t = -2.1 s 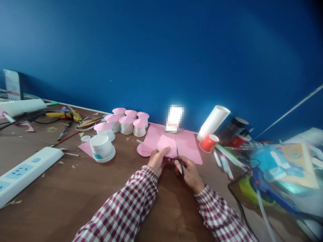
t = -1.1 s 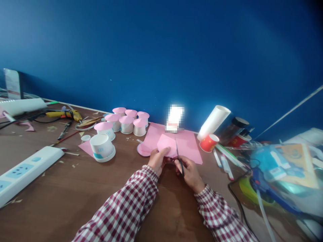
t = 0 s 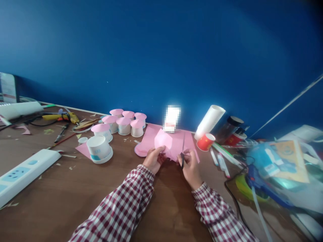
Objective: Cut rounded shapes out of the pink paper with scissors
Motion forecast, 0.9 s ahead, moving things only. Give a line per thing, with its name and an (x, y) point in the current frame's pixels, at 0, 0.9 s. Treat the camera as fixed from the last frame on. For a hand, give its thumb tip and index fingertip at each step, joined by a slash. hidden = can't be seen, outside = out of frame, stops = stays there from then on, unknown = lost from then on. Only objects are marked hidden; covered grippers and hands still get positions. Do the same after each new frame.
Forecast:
black-handled scissors: (183, 153) (175, 160)
right hand: (178, 155)/(182, 153) (170, 162)/(176, 163)

